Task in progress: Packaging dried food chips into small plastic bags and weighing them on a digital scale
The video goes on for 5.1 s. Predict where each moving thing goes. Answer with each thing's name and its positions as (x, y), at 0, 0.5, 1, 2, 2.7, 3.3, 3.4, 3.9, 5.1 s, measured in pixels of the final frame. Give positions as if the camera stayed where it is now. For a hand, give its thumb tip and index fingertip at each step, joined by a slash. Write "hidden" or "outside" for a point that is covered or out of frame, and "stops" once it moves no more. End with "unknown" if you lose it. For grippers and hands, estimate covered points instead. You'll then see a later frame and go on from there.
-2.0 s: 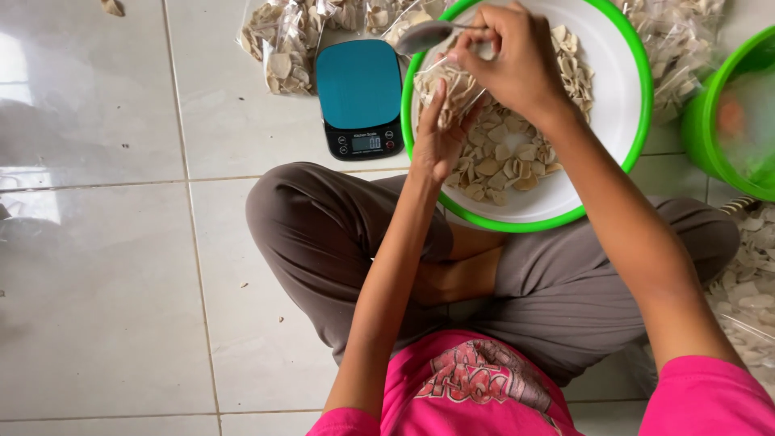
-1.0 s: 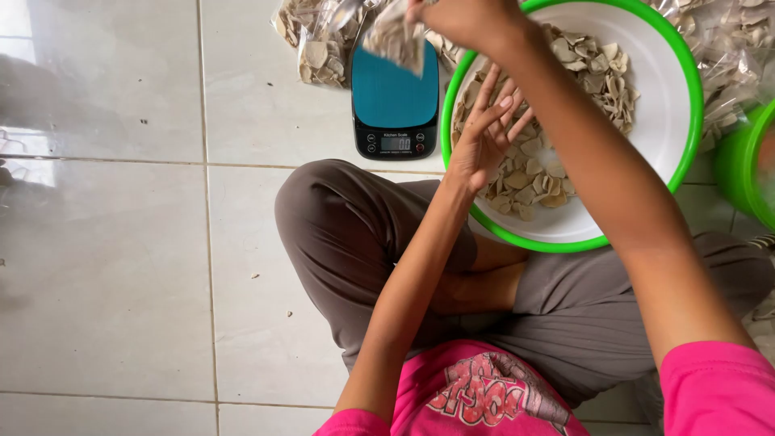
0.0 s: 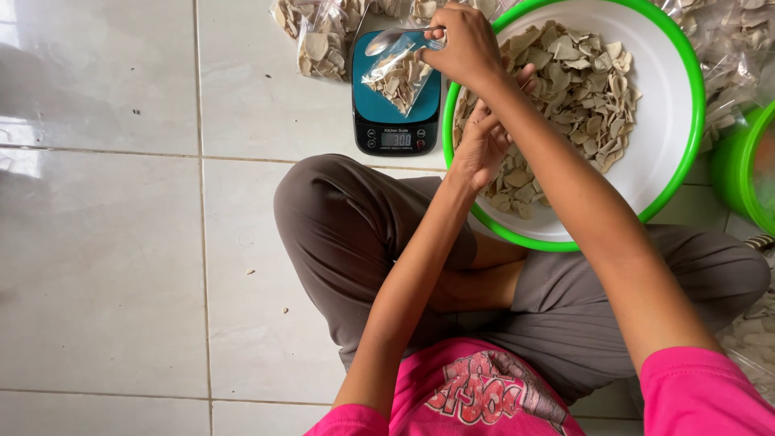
small clear plastic bag of chips: (397, 76) (398, 74) (396, 73) hidden outside hidden hidden hidden hidden
small clear plastic bag: hidden hidden hidden hidden hidden (751, 148) (765, 145) outside (548, 321)
metal spoon: (395, 36) (393, 27) (390, 31) hidden hidden hidden hidden hidden (649, 344)
left hand: (515, 107)/(513, 78) (508, 101)/(510, 70) (497, 93)/(516, 73) (558, 208)/(558, 209) (564, 204)/(574, 206) (567, 217)/(569, 219) (566, 217)/(569, 219) (617, 226)/(610, 195) (560, 315)/(540, 302)
right hand: (415, 54)/(435, 45) (417, 46)/(433, 38) (416, 56)/(428, 48) outside outside (767, 164)/outside outside outside (637, 321)/(576, 291)

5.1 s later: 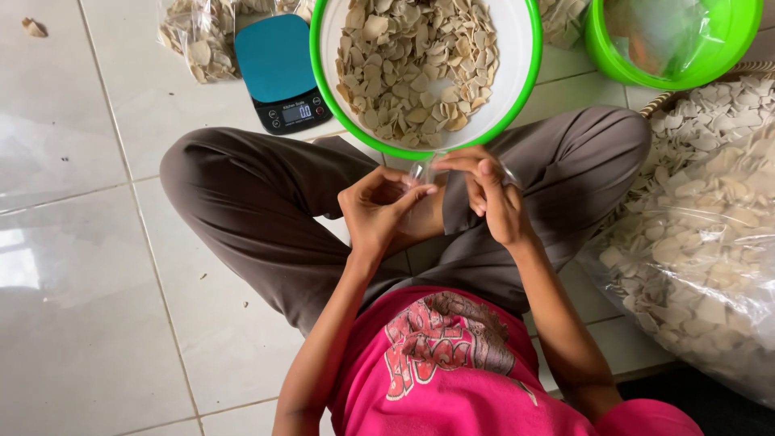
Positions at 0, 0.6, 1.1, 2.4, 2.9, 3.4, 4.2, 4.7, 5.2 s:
small clear plastic bag: (424, 194) (430, 224) (444, 203) (409, 190) (410, 161) (370, 74) (372, 60) stops
metal spoon: (509, 178) (490, 186) (510, 187) hidden hidden hidden (442, 83) (426, 85) (433, 92)
left hand: (436, 188)/(415, 181) (429, 214)/(414, 204) (413, 185)/(430, 188) (368, 167)/(395, 172) (367, 132)/(397, 146) (320, 59)/(347, 62) (331, 47)/(352, 47) stops
right hand: (484, 157)/(440, 159) (459, 200)/(438, 174) (444, 210)/(453, 203) (405, 205)/(387, 172) (434, 189)/(413, 154) (446, 246)/(428, 227) (460, 85)/(455, 82) (445, 92)/(441, 91) (437, 122)/(434, 127)

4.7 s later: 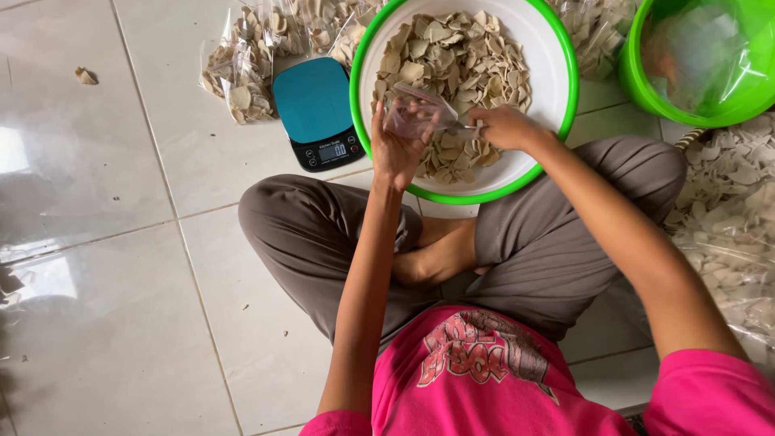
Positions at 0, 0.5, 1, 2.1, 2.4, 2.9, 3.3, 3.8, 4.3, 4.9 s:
small clear plastic bag: (415, 113) (414, 111) (415, 108) (416, 106) (415, 107) (414, 106) (411, 108) (414, 114) (423, 109) (434, 97)
metal spoon: (460, 127) (469, 139) (480, 154) (491, 108) (484, 157) (476, 165) (484, 88) (452, 88) (469, 67) (459, 75)
left hand: (377, 103)/(398, 103) (375, 103)/(397, 103) (372, 107)/(393, 105) (368, 106)/(392, 108) (369, 106)/(391, 110) (368, 106)/(391, 111) (371, 108)/(395, 112) (377, 103)/(400, 110) (383, 101)/(407, 111) (409, 105)/(417, 87)
right hand: (480, 135)/(474, 133) (470, 164)/(467, 166) (485, 150)/(489, 161) (513, 118)/(501, 108) (499, 153)/(485, 151) (497, 156)/(484, 163) (515, 71)/(497, 89) (473, 65)/(455, 87) (490, 44)/(476, 64) (482, 54)/(453, 70)

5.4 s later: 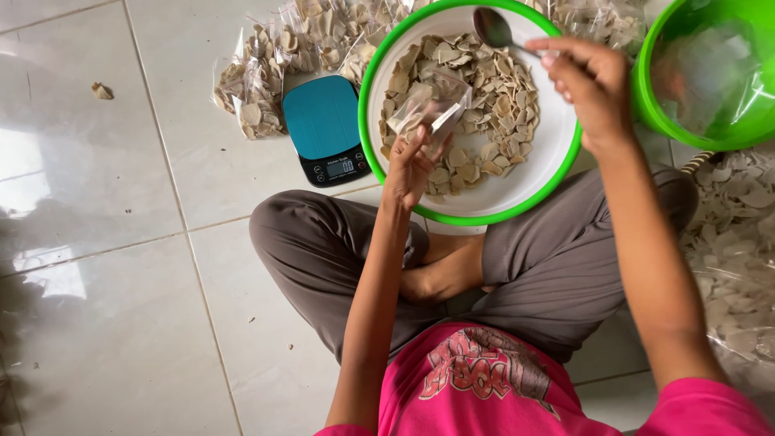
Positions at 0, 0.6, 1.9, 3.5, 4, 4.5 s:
small clear plastic bag: (429, 110) (428, 117) (424, 117) (422, 137) (425, 152) hidden
metal spoon: (509, 39) (501, 103) (534, 71) (532, 117) hidden hidden
white basin with green rim: (472, 111) (472, 111) (481, 120) (467, 147) (471, 140) (475, 134)
left hand: (424, 132)/(418, 103) (420, 131)/(417, 105) (432, 133)/(410, 97) (420, 156)/(400, 133) (436, 124)/(427, 115) unknown
right hand: (543, 62)/(530, 52) (510, 116)/(511, 114) (546, 110)/(540, 102) (536, 147)/(545, 152) unknown

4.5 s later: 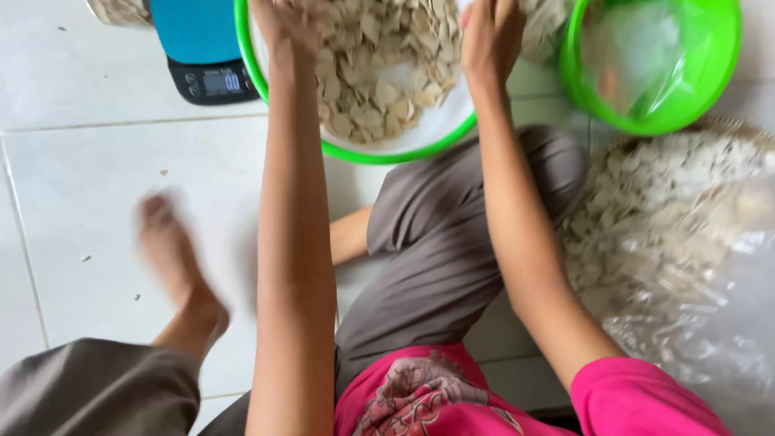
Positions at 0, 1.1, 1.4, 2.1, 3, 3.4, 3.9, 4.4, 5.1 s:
small clear plastic bag: hidden outside outside (310, 4) (315, 17) (302, 16) (306, 18) (293, 19) (300, 28)
metal spoon: hidden outside outside outside (420, 66) (425, 68) (438, 55) (406, 68) (372, 146)
white basin with green rim: (369, 51) outside outside (376, 27) (340, 48) (343, 64) (338, 53) stops
right hand: (480, 0)/(475, 29) outside/(489, 1) outside/(486, 4) outside/(469, 39) (425, 87)/(435, 111) (431, 91)/(439, 114) (444, 92)/(450, 80) (432, 88)/(423, 75) (387, 143)/(377, 143)

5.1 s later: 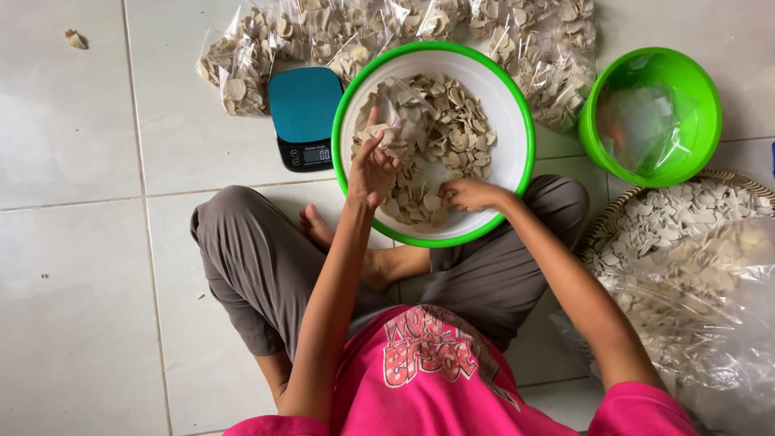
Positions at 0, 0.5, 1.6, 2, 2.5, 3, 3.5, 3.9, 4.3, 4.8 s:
metal spoon: (438, 202) (455, 175) (439, 182) (434, 203) (448, 139) (453, 161) (438, 203) (455, 160) (427, 102) hidden
right hand: (451, 201)/(441, 200) (469, 168)/(459, 171) (461, 189)/(451, 187) (449, 198)/(436, 203) (479, 144)/(459, 143) (468, 163)/(463, 163) (452, 197)/(439, 201) (479, 156)/(463, 157) (451, 112)/(438, 103) (510, 150)/(539, 137)

